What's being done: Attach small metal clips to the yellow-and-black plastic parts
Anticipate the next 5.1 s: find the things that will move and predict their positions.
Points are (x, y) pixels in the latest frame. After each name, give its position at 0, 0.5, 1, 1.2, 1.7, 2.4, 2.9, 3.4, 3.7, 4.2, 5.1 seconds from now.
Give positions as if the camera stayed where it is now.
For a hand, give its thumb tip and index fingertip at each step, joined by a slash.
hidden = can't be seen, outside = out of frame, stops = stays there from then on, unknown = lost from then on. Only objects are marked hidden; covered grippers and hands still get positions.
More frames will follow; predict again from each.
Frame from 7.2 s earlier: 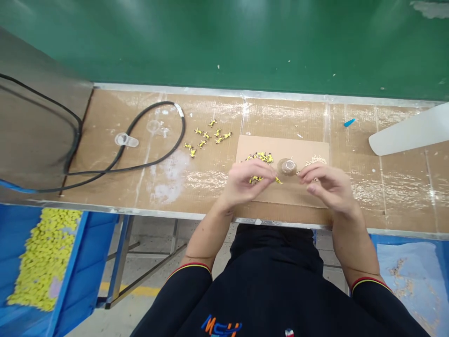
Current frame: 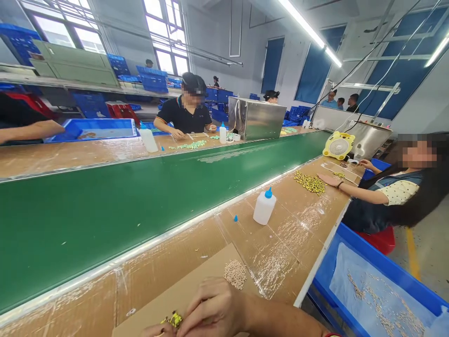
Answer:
small yellow-and-black plastic part: hidden hidden hidden (144, 323) (149, 324) (153, 322) (151, 324) (176, 329) (182, 325) (185, 326) (191, 321)
tiny metal clip: hidden hidden (208, 292) (214, 294) (212, 296) (211, 300) (210, 301) (203, 303) (199, 309) (196, 315) (193, 316)
right hand: outside outside/(183, 334) (210, 289)/(211, 295) (215, 291)/(216, 298) (214, 293)/(216, 300) (213, 298)/(214, 304) (213, 298)/(214, 304) (201, 306)/(205, 306) (197, 313)/(200, 314) (195, 317)/(199, 317) (194, 317)/(195, 321)

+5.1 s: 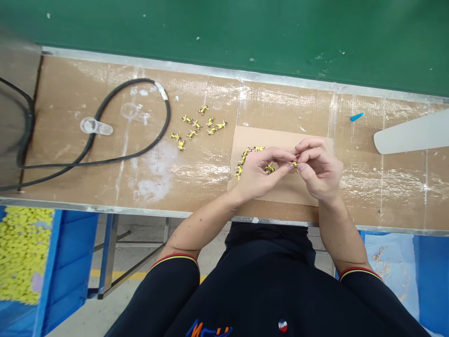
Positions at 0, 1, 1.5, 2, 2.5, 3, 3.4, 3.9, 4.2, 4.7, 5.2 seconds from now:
small yellow-and-black plastic part: (295, 165) (292, 164) (292, 166) (291, 166) (292, 167) (295, 169) (294, 166) (295, 165) (268, 135) (188, 121) (200, 121)
left hand: (296, 167)/(298, 162) (291, 166)/(293, 147) (290, 169)/(294, 149) (289, 168)/(295, 150) (293, 168)/(299, 154) (293, 172)/(296, 167) (292, 170)/(294, 163) (290, 166)/(293, 165) (259, 138)/(260, 135) (195, 124)/(198, 118) (254, 152)/(259, 150)
right hand: (296, 164)/(296, 168) (291, 164)/(293, 170) (290, 167)/(294, 172) (290, 168)/(294, 171) (292, 167)/(295, 167) (291, 177)/(299, 176) (285, 178)/(294, 174) (285, 178)/(296, 174) (291, 170)/(305, 153) (337, 144)/(348, 138) (320, 157)/(315, 157)

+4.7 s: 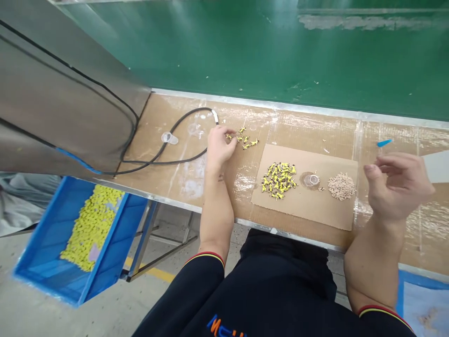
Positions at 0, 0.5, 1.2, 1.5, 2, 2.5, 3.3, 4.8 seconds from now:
small yellow-and-black plastic part: (229, 138) (240, 139) stops
small yellow-and-black plastic part: hidden hidden hidden hidden (271, 165) (275, 153) (320, 186) (280, 145)
tiny metal clip: hidden hidden hidden hidden (348, 176) (355, 169) (323, 187) (319, 182)
left hand: (234, 140)/(237, 136) (278, 166)/(283, 165) (274, 165)/(279, 164) (273, 165)/(275, 166) (268, 165)/(271, 168) (277, 158)/(280, 156) (321, 188)/(318, 188) (283, 147)/(277, 145)
right hand: (360, 165)/(371, 160) (343, 177)/(338, 177) (346, 178)/(342, 180) (349, 177)/(345, 179) (353, 180)/(350, 180) (354, 171)/(354, 172) (318, 191)/(324, 189) (322, 181)/(320, 186)

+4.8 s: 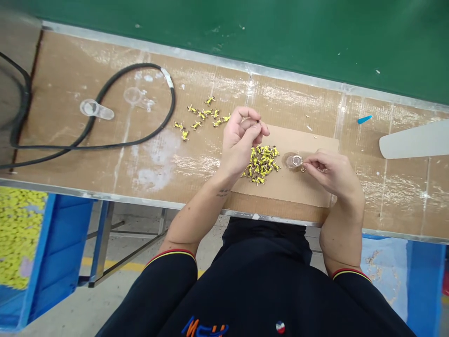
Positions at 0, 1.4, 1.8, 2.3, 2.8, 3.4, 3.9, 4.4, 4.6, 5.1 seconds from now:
small yellow-and-black plastic part: (260, 122) (279, 138) (298, 160) (301, 165) (302, 166) (301, 167) (301, 169) (302, 166) (303, 170) (303, 166)
tiny metal clip: (302, 164) (312, 160) (312, 163) (305, 166) (304, 165) hidden hidden hidden hidden hidden
left hand: (264, 124)/(256, 120) (288, 143)/(275, 135) (304, 163)/(297, 156) (307, 168)/(304, 162) (305, 170)/(308, 164) (300, 168)/(307, 164) (300, 172)/(307, 154) (301, 171)/(306, 168) (302, 174)/(305, 171) (301, 172)/(305, 164)
right hand: (305, 164)/(303, 168) (313, 160)/(311, 167) (313, 162)/(312, 166) (304, 166)/(305, 169) (302, 166)/(303, 170) (300, 167)/(302, 170) (297, 170)/(301, 173) (302, 173)/(307, 162) (301, 176)/(307, 176) (298, 175)/(306, 177)

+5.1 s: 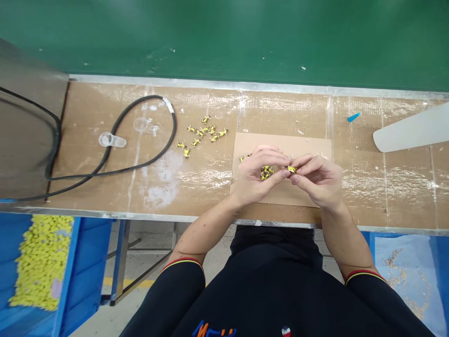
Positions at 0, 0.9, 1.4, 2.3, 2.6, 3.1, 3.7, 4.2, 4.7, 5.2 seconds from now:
small yellow-and-black plastic part: (292, 169) (290, 172) (290, 171) (290, 170) (292, 170) (293, 176) (291, 170) (198, 135) hidden hidden
left hand: (291, 175)/(292, 167) (289, 175)/(290, 171) (289, 175)/(293, 167) (289, 174)/(289, 169) (288, 178)/(290, 168) (294, 190)/(290, 178) (287, 175)/(280, 172) (198, 137)/(199, 136) (250, 153)/(249, 150) (266, 160)/(270, 160)
right hand: (289, 179)/(297, 180) (285, 180)/(292, 185) (287, 180)/(291, 177) (287, 177)/(291, 173) (292, 175)/(295, 170) (298, 175)/(298, 173) (292, 173)/(294, 164) (322, 156)/(315, 151) (321, 144)/(318, 141) (316, 146)/(312, 142)

